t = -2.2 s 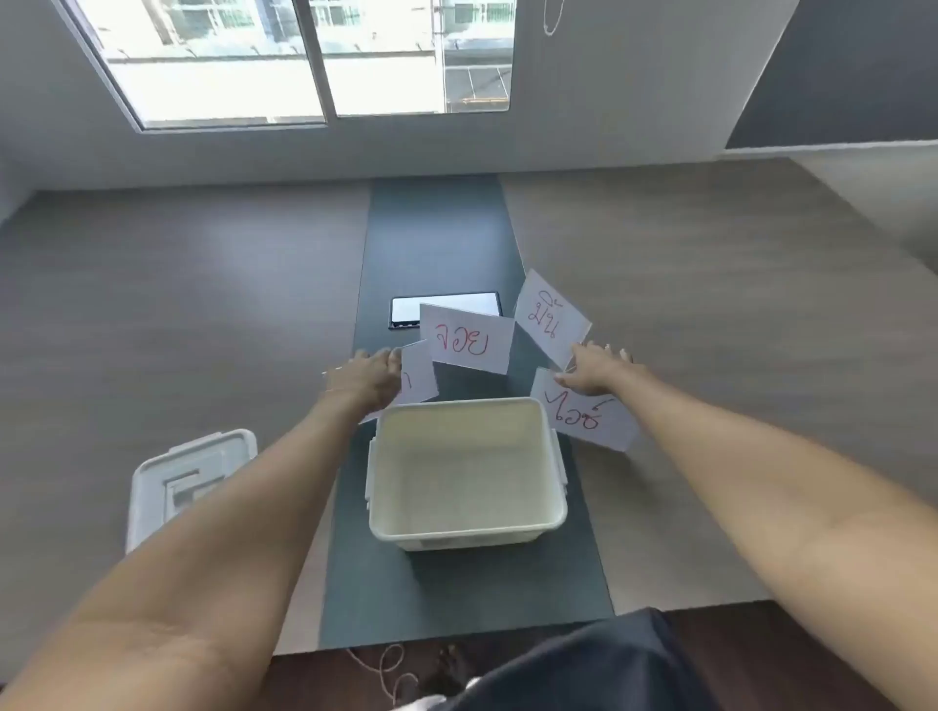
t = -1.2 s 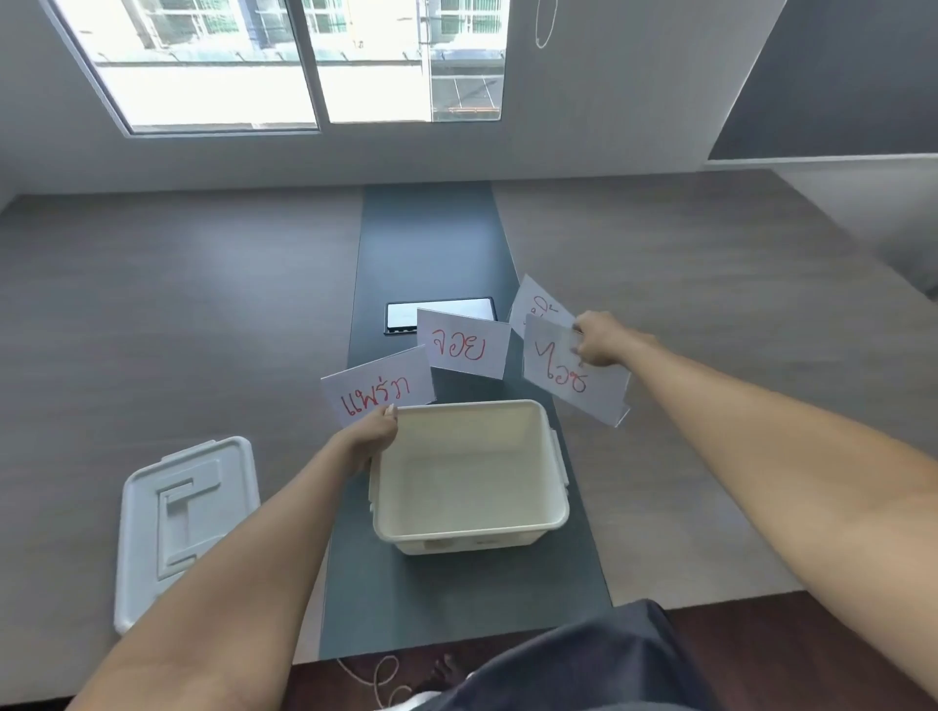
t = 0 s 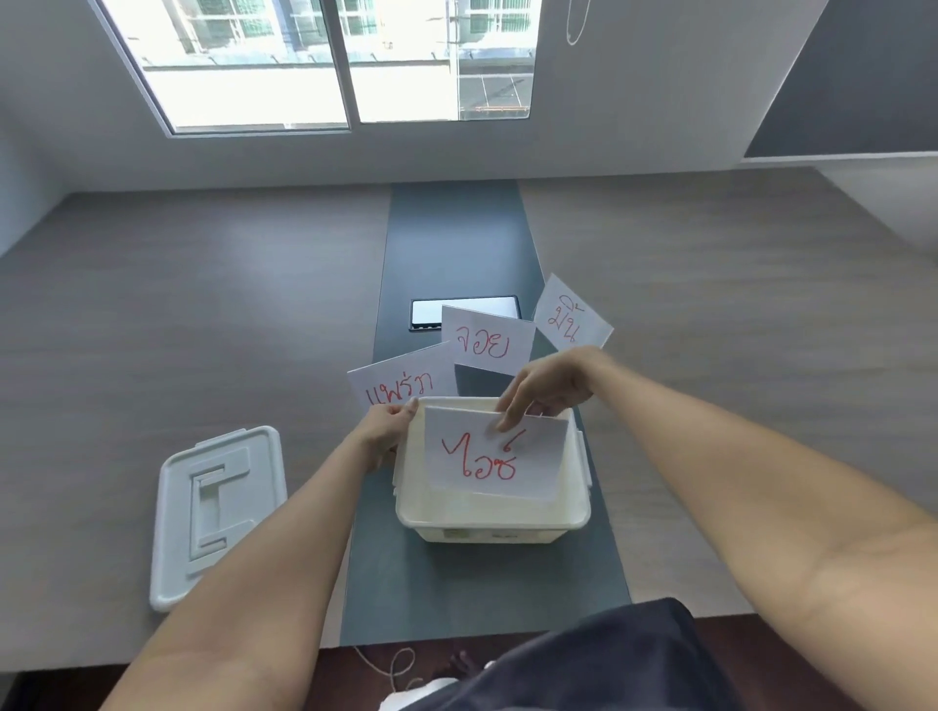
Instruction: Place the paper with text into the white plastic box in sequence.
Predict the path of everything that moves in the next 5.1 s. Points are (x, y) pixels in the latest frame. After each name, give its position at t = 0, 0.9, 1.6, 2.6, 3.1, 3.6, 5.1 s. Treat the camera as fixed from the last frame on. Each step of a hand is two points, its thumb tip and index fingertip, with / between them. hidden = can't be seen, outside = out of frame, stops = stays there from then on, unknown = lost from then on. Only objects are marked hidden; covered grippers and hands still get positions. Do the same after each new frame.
white name card with red Thai text ไอซ์: (494, 453) (477, 503) stops
white name card with red Thai text แพรวา: (403, 383) (403, 383) (403, 383) (429, 327) (458, 350) (460, 465) (476, 483)
left hand: (417, 399)/(424, 421) (413, 395)/(421, 412) (379, 409)/(393, 430) (383, 401)/(393, 420) (386, 394)/(393, 412) (386, 395)/(396, 413) (402, 380)/(411, 400)
right hand: (508, 430)/(494, 432) (482, 438)/(479, 442) (436, 341)/(425, 336) (463, 306)/(455, 313) (504, 329)/(486, 328) (502, 434)/(485, 435) (504, 308)/(501, 318)

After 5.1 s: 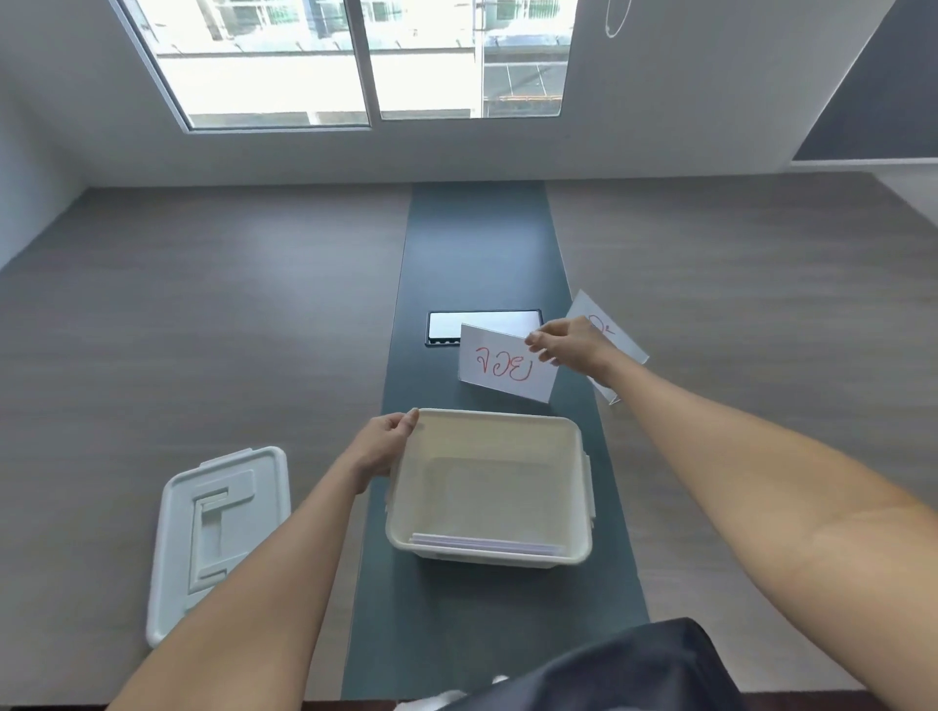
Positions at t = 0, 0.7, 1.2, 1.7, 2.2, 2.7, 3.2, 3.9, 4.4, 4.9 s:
white name card with red Thai text จอย: (509, 364) (506, 363) (511, 330) (504, 376) (490, 477) (502, 513) stops
white name card with red Thai text มิ้น: (605, 333) (605, 333) (605, 333) (605, 333) (605, 333) (605, 333) (605, 333) (602, 339) (598, 344) (573, 284)
left hand: (417, 410)/(427, 431) (428, 404)/(438, 422) (432, 400)/(442, 420) (431, 402)/(438, 420) (430, 402)/(435, 422) (430, 400)/(437, 417) (435, 393)/(442, 414) (445, 389)/(453, 412) stops
right hand: (530, 336)/(526, 346) (543, 362)/(533, 358) (544, 308)/(532, 307) (548, 342)/(530, 341) (526, 440)/(513, 440) (533, 493)/(518, 501) (536, 390)/(520, 402) (615, 353)/(630, 324) (630, 354)/(618, 348) (625, 291)/(616, 280)

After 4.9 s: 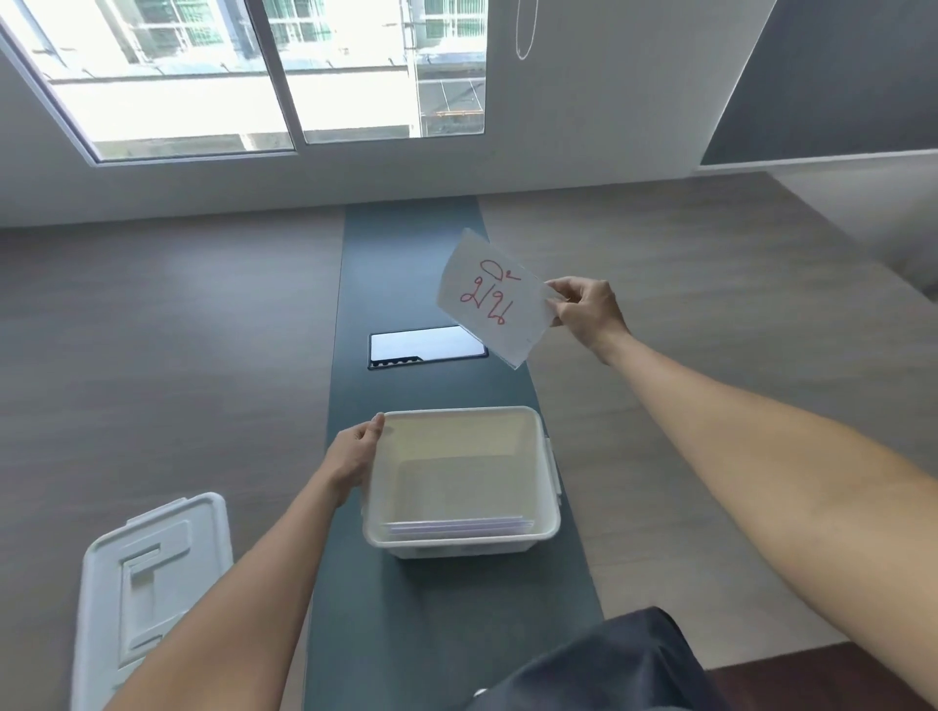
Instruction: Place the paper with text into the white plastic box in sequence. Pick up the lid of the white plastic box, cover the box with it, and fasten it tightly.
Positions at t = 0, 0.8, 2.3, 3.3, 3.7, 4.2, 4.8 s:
white name card with red Thai text มิ้น: (497, 299) (459, 487) (470, 532) stops
white plastic box lid with handle: (154, 601) (154, 601) (154, 601) (154, 605) (165, 601) (152, 557) (262, 395)
left hand: (383, 412)/(395, 429) (378, 428)/(390, 441) (146, 504)/(168, 520) (126, 710)/outside outside (92, 685)/(101, 671) (159, 457)/(157, 458)
right hand: (548, 302)/(539, 292) (516, 452)/(500, 443) (283, 405)/(297, 420) (164, 539)/(165, 518) (172, 530)/(201, 508) (205, 457)/(202, 455) (351, 338)/(353, 336)

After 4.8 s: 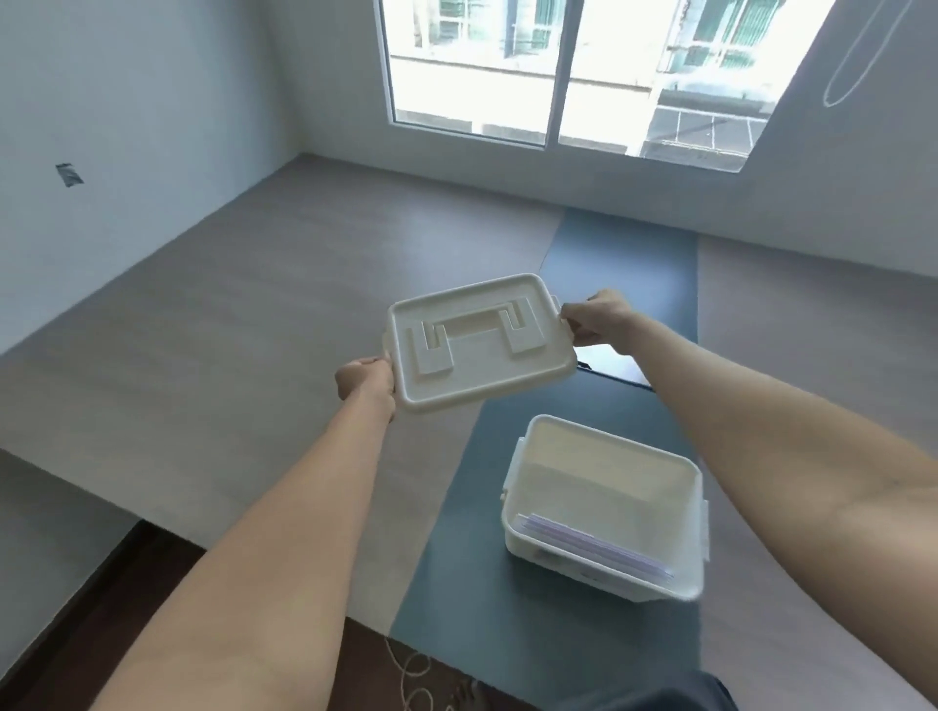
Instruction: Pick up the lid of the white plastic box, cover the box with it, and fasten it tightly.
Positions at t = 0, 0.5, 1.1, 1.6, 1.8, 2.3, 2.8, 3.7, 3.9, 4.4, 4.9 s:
white plastic box lid with handle: (479, 340) (621, 403) (613, 483) (616, 498) (615, 499) (611, 505) (608, 501) (601, 482) (604, 473) (602, 461) (607, 433)
white plastic box: (604, 509) (604, 509) (604, 509) (604, 509) (604, 509) (604, 509) (604, 509) (584, 502) (587, 494) (587, 483) (589, 458)
left hand: (393, 355)/(390, 355) (523, 368)/(516, 378) (509, 443)/(509, 445) (517, 453)/(515, 455) (518, 454)/(519, 456) (517, 460)/(515, 461) (523, 454)/(523, 468) (511, 446)/(520, 444) (526, 443)/(532, 437) (523, 426)/(526, 431) (529, 409)/(532, 417)
right hand: (566, 322)/(567, 321) (715, 422)/(710, 418) (711, 513)/(706, 488) (713, 523)/(701, 515) (716, 531)/(710, 526) (712, 543)/(703, 531) (704, 531)/(688, 521) (689, 503)/(684, 506) (684, 487)/(680, 487) (682, 490)/(666, 481) (681, 451)/(669, 448)

